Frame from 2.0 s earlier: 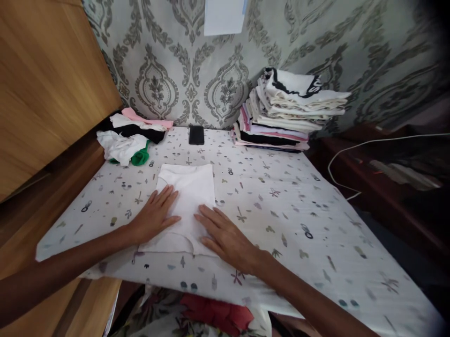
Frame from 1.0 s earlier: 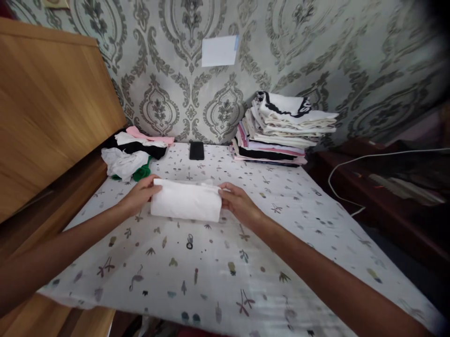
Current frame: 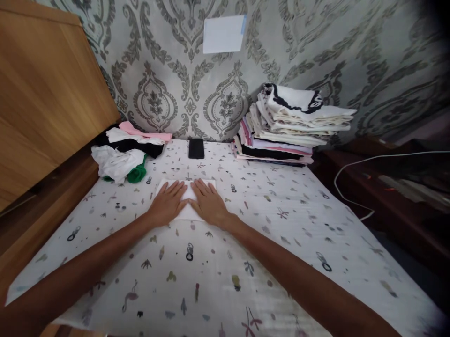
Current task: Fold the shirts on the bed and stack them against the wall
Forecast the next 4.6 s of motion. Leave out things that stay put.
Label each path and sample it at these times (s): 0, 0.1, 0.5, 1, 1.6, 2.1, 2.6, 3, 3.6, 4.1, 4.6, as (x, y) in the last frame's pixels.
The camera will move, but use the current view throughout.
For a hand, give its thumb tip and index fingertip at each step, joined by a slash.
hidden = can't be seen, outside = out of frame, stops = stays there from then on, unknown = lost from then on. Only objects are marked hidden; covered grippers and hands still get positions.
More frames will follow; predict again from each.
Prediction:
white sleeveless shirt: (188, 199) (188, 198) (187, 199) (185, 200) (262, 189) (277, 176) (280, 175) (282, 172) (286, 175) stops
pink polo shirt: (145, 133) (145, 133) (145, 133) (145, 133) (145, 133) (145, 133) (145, 133) (145, 133) (148, 135) (149, 116) (187, 206)
left hand: (187, 200)/(186, 187) (185, 201)/(184, 187) (169, 195)/(163, 180) (158, 211)/(169, 202) (253, 169)/(243, 170) (265, 161)/(259, 162) (267, 163)/(260, 160) (256, 176)/(255, 167) (148, 133)/(151, 134) (137, 110)/(138, 112) (177, 177)/(178, 177)
right hand: (187, 199)/(189, 184) (187, 199)/(193, 183) (208, 195)/(215, 181) (213, 217)/(205, 215) (305, 170)/(300, 177) (298, 166)/(301, 165) (307, 169)/(304, 166) (269, 175)/(263, 167) (261, 174)/(254, 171) (233, 192)/(226, 192) (221, 190)/(215, 188)

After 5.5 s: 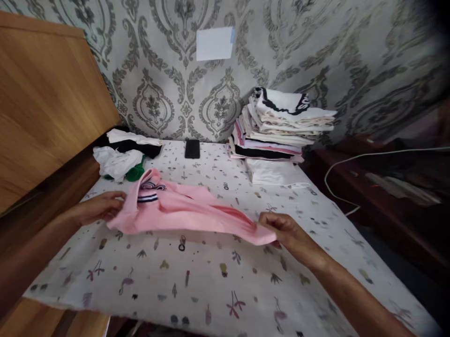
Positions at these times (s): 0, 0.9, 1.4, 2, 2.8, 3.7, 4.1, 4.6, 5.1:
pink polo shirt: (188, 211) (193, 220) (191, 221) (190, 225) (186, 221) (196, 219) (196, 214) (197, 209) (197, 225)
left hand: (127, 202)/(126, 199) (137, 221)/(127, 213) (132, 223)/(133, 216) unknown
right hand: (251, 224)/(264, 236) (221, 217)/(220, 211) (223, 212)/(222, 205) (224, 199)/(224, 202) (210, 198)/(207, 200) (239, 175)/(244, 180) (246, 178)/(247, 178) (252, 257)/(255, 260) (281, 322)/(291, 336)

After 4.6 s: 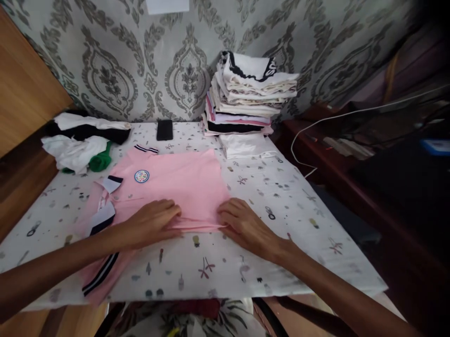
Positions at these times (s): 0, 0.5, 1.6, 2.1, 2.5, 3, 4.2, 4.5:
pink polo shirt: (167, 190) (167, 205) (174, 212) (173, 211) (174, 211) (174, 209) (171, 200) (170, 201)
left hand: (180, 225)/(178, 220) (178, 219)/(181, 212) (209, 152)/(207, 153) (212, 150)/(213, 151) (214, 154)/(220, 158) (218, 150)/(220, 153) (218, 199)/(214, 196) (242, 231)/(239, 206)
right hand: (220, 225)/(222, 227) (241, 273)/(249, 281) (222, 161)/(218, 158) (224, 173)/(223, 174) (226, 173)/(225, 174) (228, 171)/(226, 173) stops

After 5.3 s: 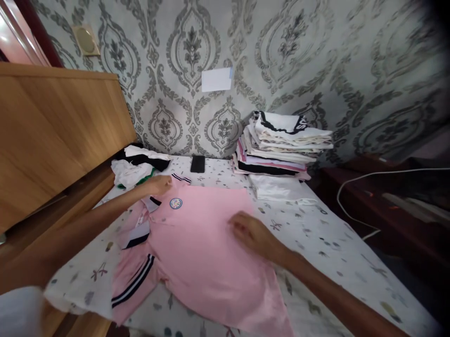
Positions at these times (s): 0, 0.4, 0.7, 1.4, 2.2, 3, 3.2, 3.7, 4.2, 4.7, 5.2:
pink polo shirt: (200, 239) (203, 235) (204, 235) (194, 237) (192, 234) (193, 235) (195, 235) (189, 235) (192, 239) (188, 242) (187, 249)
left hand: (176, 186)/(172, 186) (171, 169)/(171, 171) (168, 171)/(168, 172) (145, 196)/(147, 189) (136, 199)/(140, 196) (168, 180)/(166, 181) (169, 175)/(169, 176) (161, 188)/(165, 188) (127, 303)/(133, 301) (128, 316)/(122, 329) (105, 271)/(114, 277)
right hand: (233, 225)/(228, 228) (228, 190)/(227, 186) (237, 189)/(236, 191) (212, 200)/(208, 196) (160, 184)/(156, 184) (184, 179)/(185, 179) (186, 173)/(186, 174) (185, 197)/(182, 189) outside/(191, 306) (180, 328)/(165, 294) (147, 316)/(135, 320)

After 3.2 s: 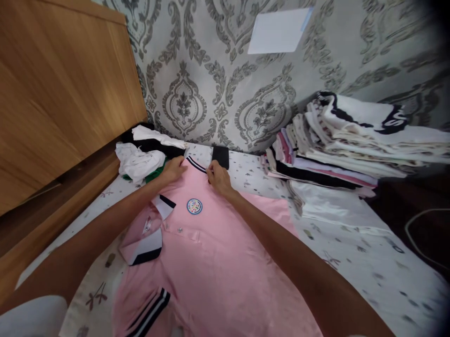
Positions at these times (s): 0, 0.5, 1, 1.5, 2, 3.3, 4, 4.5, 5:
pink polo shirt: (214, 251) (214, 264) (223, 282) (225, 299) (219, 304) (229, 294) (234, 277) (235, 274) (232, 260)
left hand: (185, 170)/(184, 171) (178, 194)/(183, 192) outside outside (98, 320)/(111, 328) outside (165, 264)/(159, 252) (177, 255)/(169, 243) unknown
right hand: (206, 170)/(205, 171) (209, 207)/(205, 195) outside outside outside outside outside outside outside

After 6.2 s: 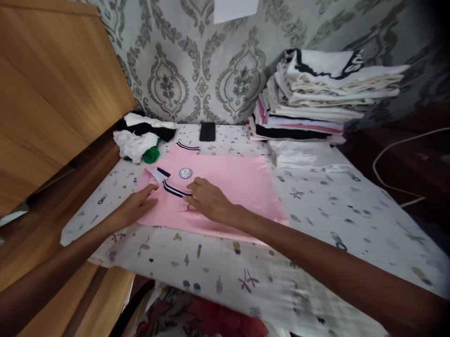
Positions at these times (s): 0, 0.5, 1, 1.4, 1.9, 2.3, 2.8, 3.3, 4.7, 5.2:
pink polo shirt: (213, 193) (217, 191) (213, 195) (215, 196) (211, 198) (214, 194) (214, 200) (211, 199) (213, 200) (212, 203)
left hand: (158, 198)/(160, 190) (152, 205)/(154, 194) (138, 209)/(138, 212) (132, 221)/(131, 222) (124, 221)/(132, 221) unknown
right hand: (188, 196)/(191, 197) (187, 189)/(186, 192) (162, 206)/(157, 202) (164, 214)/(158, 203) (184, 224)/(176, 211) (302, 222)/(290, 223) (274, 188)/(264, 182) (252, 157)/(250, 155) (270, 166)/(265, 166) (275, 181)/(268, 182)

